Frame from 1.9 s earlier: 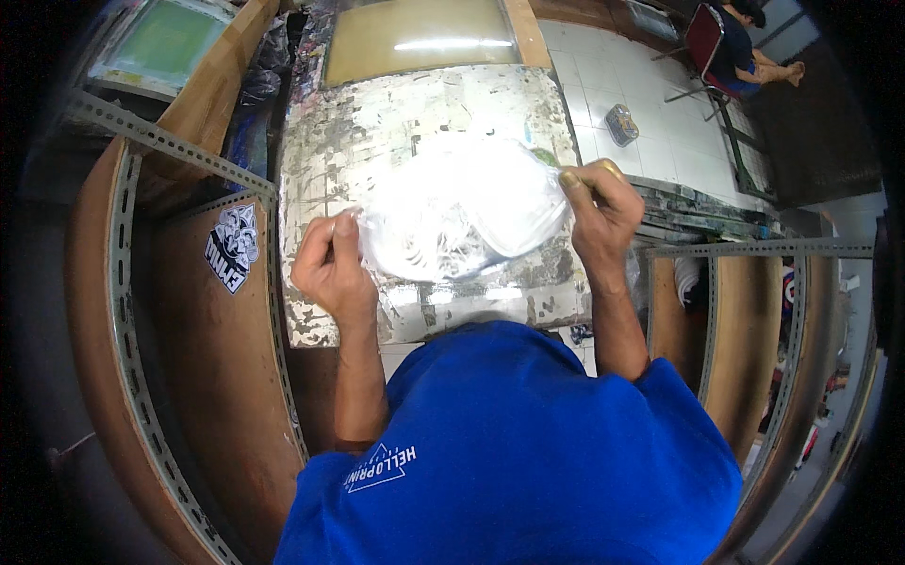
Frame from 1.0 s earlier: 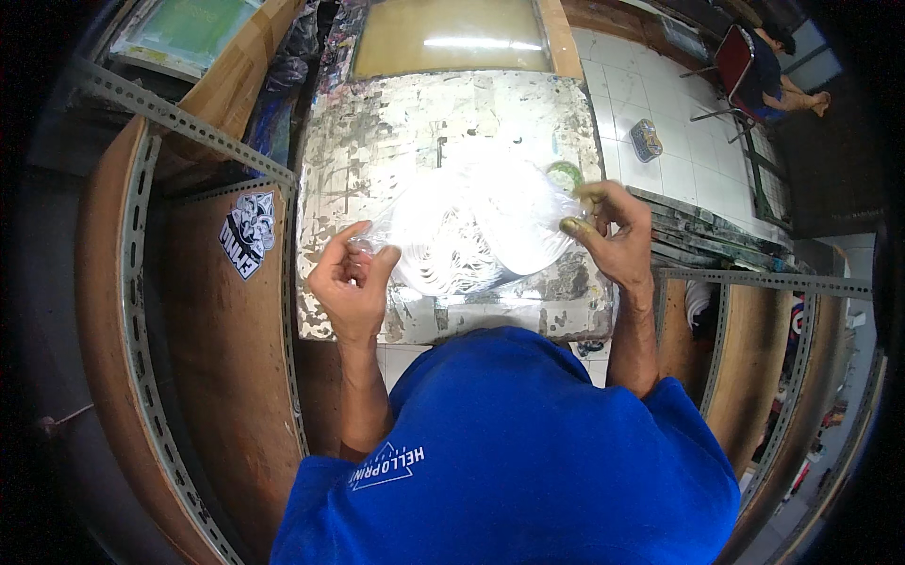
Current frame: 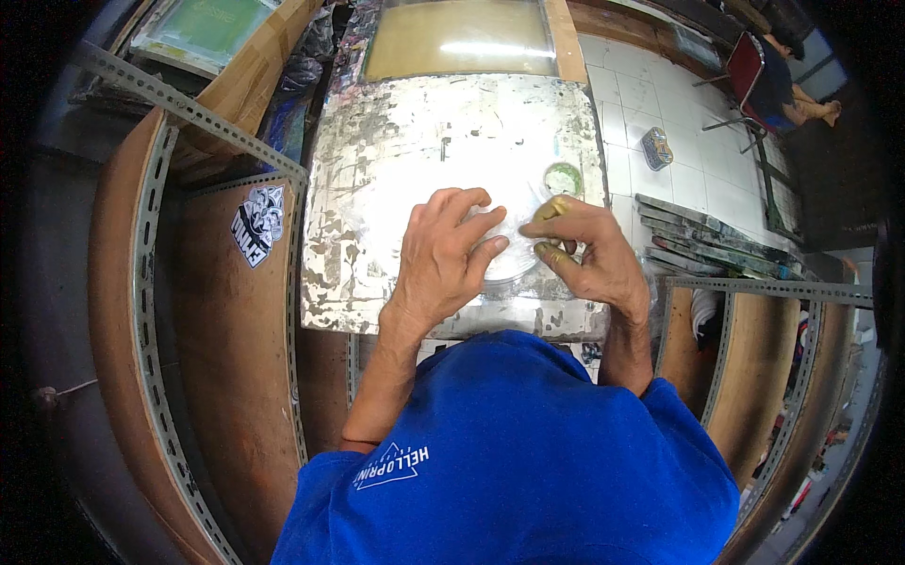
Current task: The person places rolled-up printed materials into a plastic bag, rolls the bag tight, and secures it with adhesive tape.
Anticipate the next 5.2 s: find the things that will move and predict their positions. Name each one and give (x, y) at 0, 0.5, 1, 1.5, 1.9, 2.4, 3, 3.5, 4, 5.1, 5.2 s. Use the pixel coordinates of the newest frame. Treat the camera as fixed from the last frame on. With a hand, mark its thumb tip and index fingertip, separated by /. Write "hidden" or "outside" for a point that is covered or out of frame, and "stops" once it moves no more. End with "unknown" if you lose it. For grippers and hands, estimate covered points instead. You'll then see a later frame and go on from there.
clear plastic bag of rolled white printed materials: (474, 230) (454, 226) stops
roll of clear tape with green core: (563, 181) (560, 181) (552, 173) (447, 283) (509, 242) (531, 245) (627, 221) (600, 255) (630, 413) (585, 191) (585, 191)
left hand: (500, 244)/(499, 215) (361, 266)/(317, 251) (436, 259)/(377, 188) (398, 260)/(391, 258) (277, 259)/(276, 265) (241, 277)/(239, 283) (229, 278)/(225, 286) (139, 421)/(142, 414) (128, 453)/(126, 446) (127, 443)/(125, 427) (125, 428)/(124, 411)
right hand: (541, 251)/(531, 233) (567, 213)/(563, 199) (586, 224)/(580, 198) (497, 318)/(468, 266) (555, 268)/(526, 203) (542, 285)/(540, 189) (601, 233)/(616, 194) (549, 316)/(584, 256) (590, 507)/(601, 515) (588, 192)/(613, 167) (599, 215)/(644, 171)

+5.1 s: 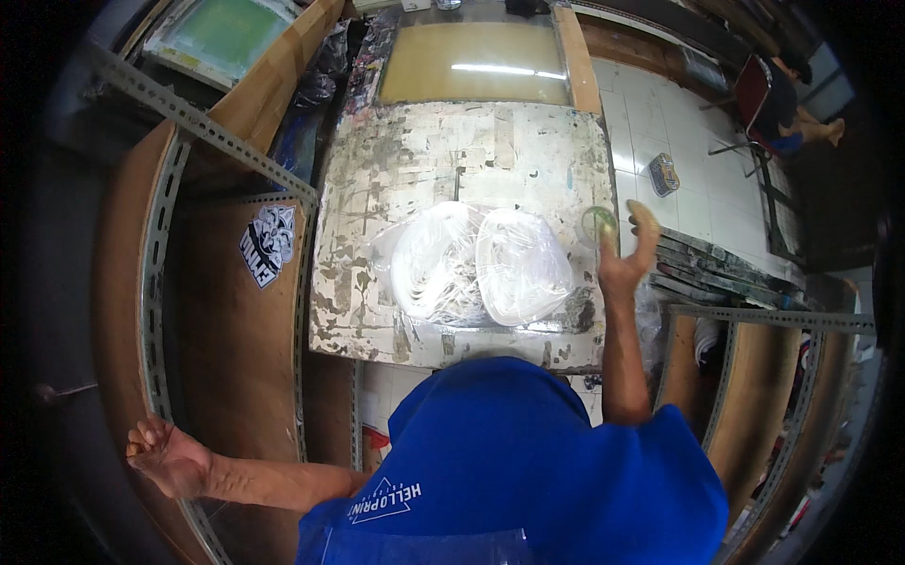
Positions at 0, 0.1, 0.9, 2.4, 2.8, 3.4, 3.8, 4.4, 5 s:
left hand: (136, 457)/(135, 441) (134, 443)/(134, 427) (315, 242)/(321, 243) (543, 228)/(586, 194) (540, 266)/(558, 265) (521, 252)/(542, 255) (518, 241)/(534, 245) (385, 190)/(425, 168) (455, 218)/(413, 136)
right hand: (607, 233)/(633, 209) (620, 265)/(667, 223) (339, 212)/(366, 205) (648, 248)/(651, 246) (649, 253)/(651, 254) (638, 261)/(637, 273) (616, 266)/(615, 275) (583, 278)/(596, 268) (596, 232)/(634, 199)

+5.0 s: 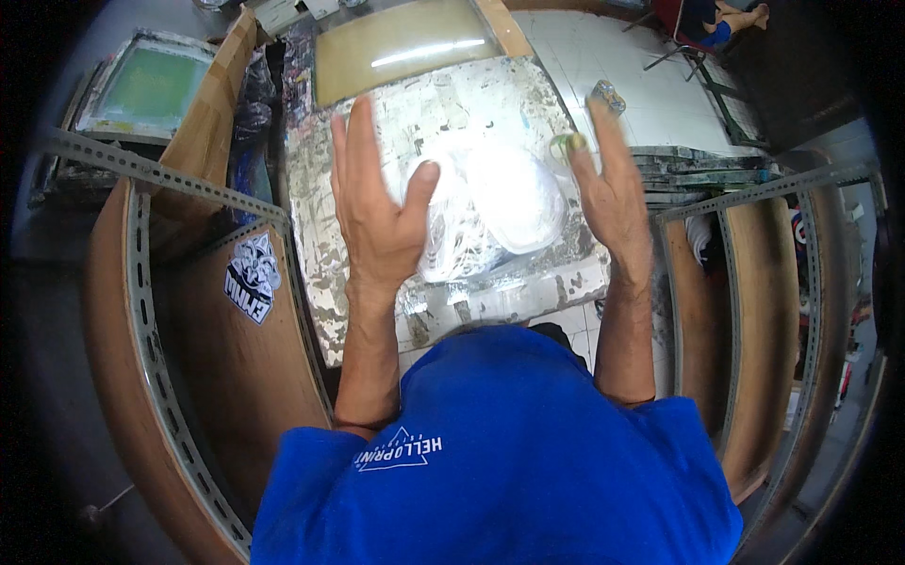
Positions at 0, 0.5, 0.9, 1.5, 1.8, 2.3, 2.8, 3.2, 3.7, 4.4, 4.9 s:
clear plastic bag of rolled white printed materials: (488, 212) (477, 211) (489, 216) (466, 248) (469, 246) (478, 195) (465, 209) (464, 225) (453, 207) stops
left hand: (438, 161)/(371, 100) (418, 158)/(384, 121) (401, 214)/(435, 217) (419, 237)/(388, 223) (434, 238)/(430, 234) (447, 247)/(418, 192) (408, 238)/(371, 157) (405, 202)/(391, 164) (368, 197)/(355, 166) (396, 217)/(354, 202) (365, 226)/(321, 200)
right hand: (572, 140)/(594, 104) (529, 151)/(531, 123) (549, 204)/(531, 212) (503, 222)/(524, 191) (510, 227)/(509, 210) (515, 277)/(552, 178) (520, 291)/(568, 166) (518, 240)/(524, 162) (488, 189)/(457, 127) (565, 170)/(556, 143) (571, 155)/(575, 139)

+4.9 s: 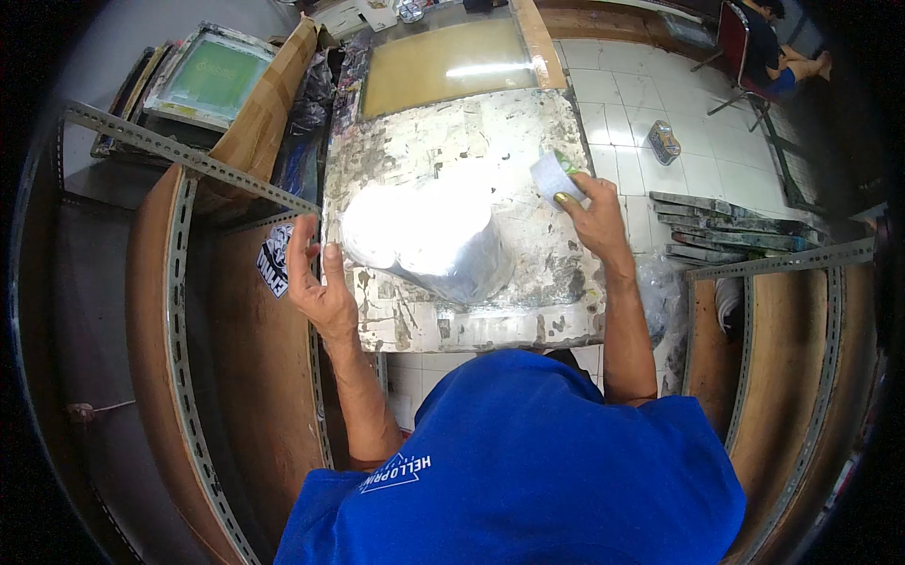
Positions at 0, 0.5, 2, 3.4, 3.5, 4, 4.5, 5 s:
roll of clear tape with green core: (559, 178) (451, 239) (499, 270) (493, 466) (490, 467) (589, 282) (578, 293) (564, 290)
left hand: (331, 243)/(305, 217) (420, 241)/(422, 216) (299, 241)/(293, 241) (134, 388)/(136, 374) (133, 391)/(136, 379) (136, 393)/(135, 383) (137, 374)/(139, 358) (168, 304)/(171, 285)
right hand: (561, 198)/(569, 182) (460, 274)/(454, 233) (513, 319)/(538, 229) (458, 483)/(422, 516) (447, 497)/(411, 526) (567, 309)/(589, 320) (563, 294)/(577, 274) (333, 400)/(340, 392)

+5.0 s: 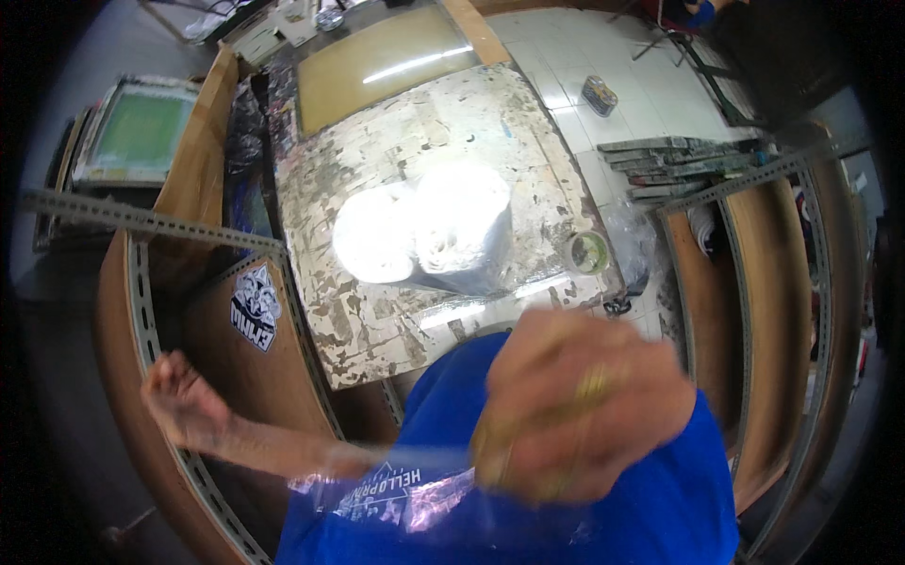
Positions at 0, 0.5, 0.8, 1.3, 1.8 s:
clear plastic bag of rolled white printed materials: (424, 226) (424, 226) (424, 226) (424, 226) (449, 216)
left hand: (156, 399)/(151, 375) (307, 226)/(315, 233) (330, 226)/(336, 234) (347, 231)/(332, 225) (494, 247)/(386, 169)
right hand: (498, 465)/(507, 451) (379, 163)/(407, 147) (409, 156)/(426, 159) (530, 154)/(533, 154) (551, 158)/(554, 172)

